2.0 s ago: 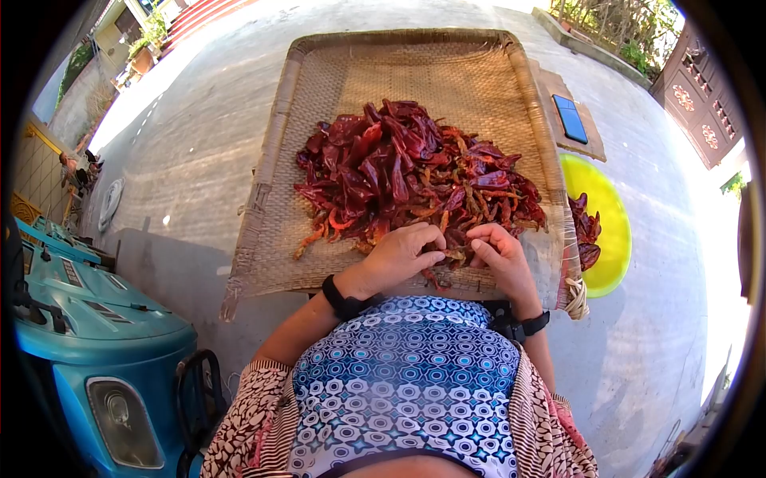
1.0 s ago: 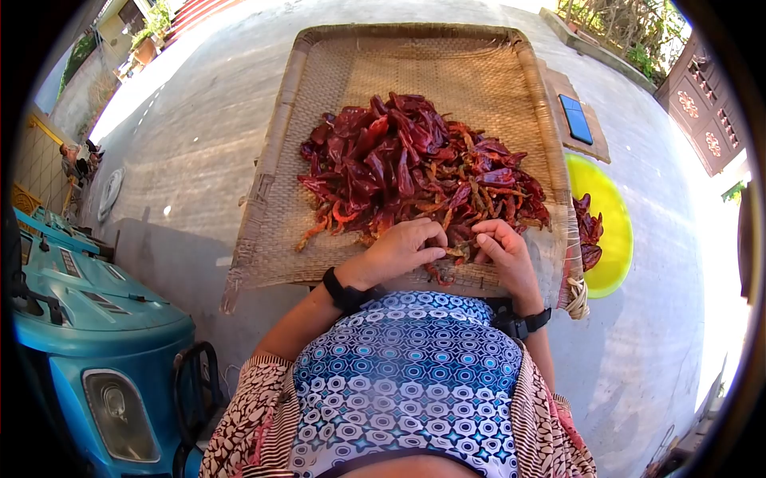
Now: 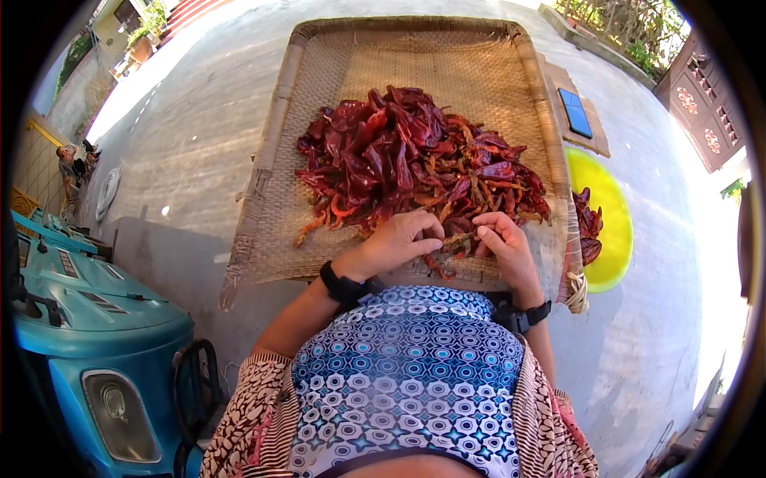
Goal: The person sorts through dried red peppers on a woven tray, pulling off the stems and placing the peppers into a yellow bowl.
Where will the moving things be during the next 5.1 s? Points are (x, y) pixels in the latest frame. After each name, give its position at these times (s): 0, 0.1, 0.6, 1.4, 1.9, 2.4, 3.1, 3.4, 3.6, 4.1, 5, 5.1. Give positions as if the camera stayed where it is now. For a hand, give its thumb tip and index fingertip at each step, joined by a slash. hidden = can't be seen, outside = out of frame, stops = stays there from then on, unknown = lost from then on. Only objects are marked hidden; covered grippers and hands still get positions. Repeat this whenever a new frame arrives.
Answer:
thin yellowish dried pepper: (458, 239) (458, 239) (457, 236) (455, 234) (456, 235) (522, 209) hidden hidden hidden hidden hidden hidden
small red dried pepper: hidden hidden hidden hidden hidden hidden hidden hidden hidden hidden (456, 242) (472, 227)
right hand: (482, 228)/(476, 223) (482, 228)/(476, 223) (481, 228)/(475, 222) (481, 228)/(475, 223) (485, 227)/(481, 222) (536, 209)/(532, 201) (464, 241)/(460, 230) (457, 249)/(457, 238) (466, 240)/(468, 228) (577, 209)/(563, 195) (465, 249)/(464, 250) (483, 232)/(482, 236)

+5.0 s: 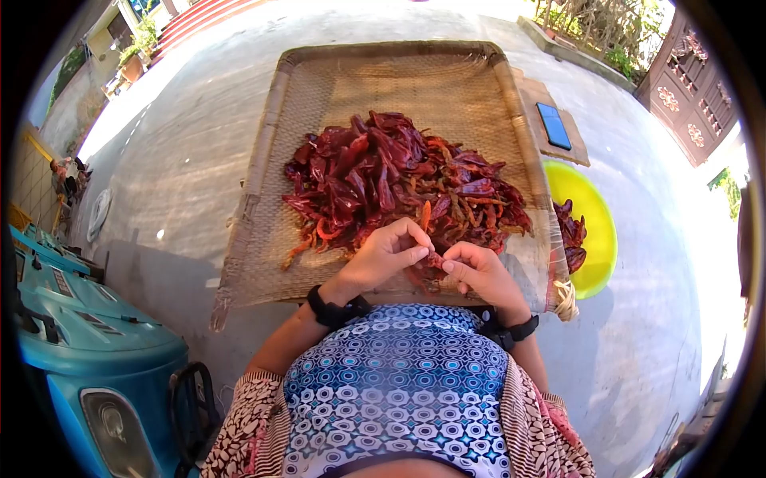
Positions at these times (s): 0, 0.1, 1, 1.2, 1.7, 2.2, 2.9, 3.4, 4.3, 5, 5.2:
small red dried pepper: (437, 259) (452, 244) hidden hidden hidden hidden hidden hidden hidden hidden hidden
slender orange dried pepper: hidden hidden (443, 259) (444, 253) (508, 210) (538, 205) (538, 207) (538, 207) hidden hidden hidden
left hand: (426, 250)/(427, 245) (425, 249)/(426, 244) (430, 269)/(440, 256) (428, 263)/(435, 252) (420, 252)/(429, 238) (420, 259)/(432, 245) (420, 263)/(432, 251) (421, 264)/(429, 257) (420, 265)/(426, 259) (417, 261)/(424, 257) (416, 259)/(424, 256)
right hand: (446, 266)/(445, 267) (463, 248)/(462, 252) (456, 252)/(453, 242) (460, 250)/(456, 245) (528, 221)/(521, 212) (551, 225)/(544, 206) (540, 223)/(538, 204) (516, 227)/(517, 211) (524, 228)/(527, 210) (515, 227)/(520, 209) (516, 227)/(522, 209)

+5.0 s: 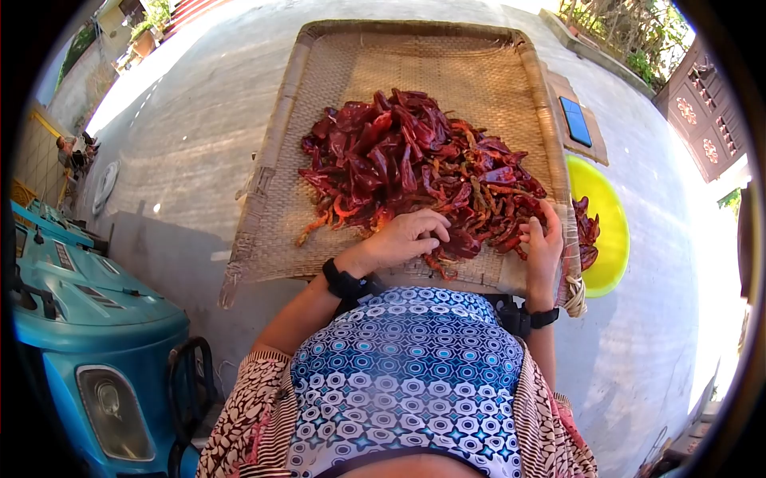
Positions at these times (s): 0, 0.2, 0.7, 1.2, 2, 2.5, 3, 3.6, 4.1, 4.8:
right hand: (535, 218)/(541, 201) (536, 218)/(543, 201) (531, 219)/(535, 202) (528, 218)/(530, 203) (520, 221)/(516, 215) stops

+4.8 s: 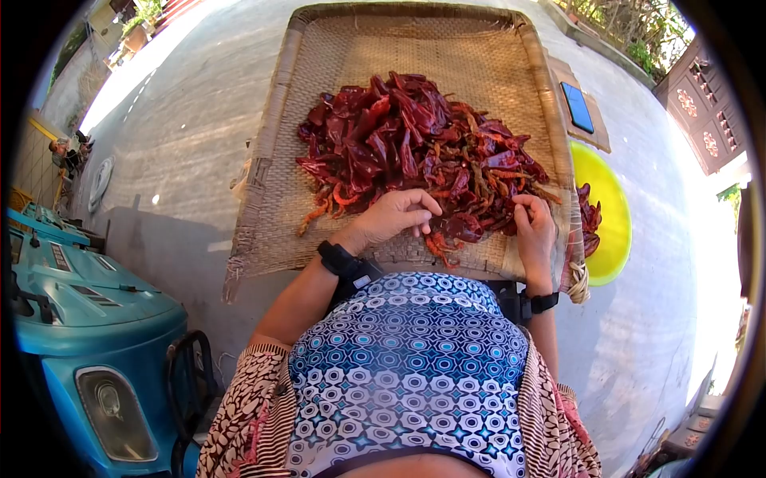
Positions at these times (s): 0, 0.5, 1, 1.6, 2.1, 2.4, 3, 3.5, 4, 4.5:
large dark red dried pepper: (462, 227) (462, 227) (462, 227) (462, 227) (463, 230) (460, 230) (466, 224) (471, 231) (591, 184) (585, 198)
left hand: (431, 216)/(439, 213) (430, 216)/(439, 213) (434, 217)/(443, 215) (455, 220)/(463, 207) (456, 234)/(469, 218) (457, 232)/(466, 218) (459, 222)/(464, 206) (460, 229)/(471, 214) (458, 228)/(467, 216) (454, 233)/(460, 229)
right hand: (521, 207)/(518, 200) (520, 207)/(518, 201) (513, 208)/(516, 197) (508, 210)/(508, 200) (545, 197)/(547, 187) (576, 203)/(569, 191) (484, 234)/(487, 221) (492, 233)/(493, 222) (596, 207)/(593, 193) (536, 193)/(533, 182)

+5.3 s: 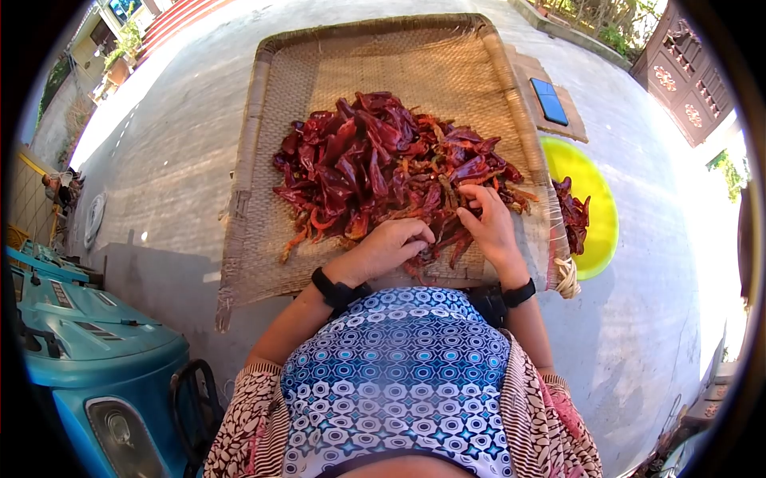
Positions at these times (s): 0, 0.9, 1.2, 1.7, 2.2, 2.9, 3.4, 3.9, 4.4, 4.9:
left hand: (425, 245)/(431, 240) (420, 242)/(426, 238) (418, 237)/(424, 235) (415, 233)/(421, 231) (415, 234)/(421, 231) (412, 231)/(418, 229) stops

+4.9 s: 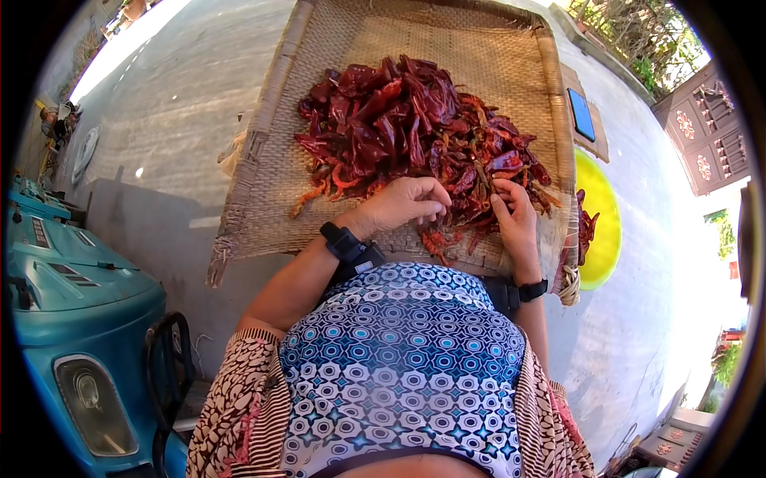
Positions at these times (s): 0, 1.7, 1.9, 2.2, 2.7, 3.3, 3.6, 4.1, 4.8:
left hand: (442, 207)/(448, 207) (440, 205)/(447, 205) (440, 205)/(446, 206) (439, 205)/(446, 205) (438, 205)/(445, 203) (438, 205)/(444, 204) (439, 206)/(446, 204) (446, 207)/(453, 206) (483, 207)/(489, 193)
right hand: (494, 197)/(497, 184) (494, 197)/(497, 184) (494, 197)/(497, 183) (494, 197)/(496, 184) (493, 197)/(496, 182) (493, 196)/(496, 182) (494, 197)/(497, 183) (495, 202)/(500, 190) (499, 213)/(495, 202)

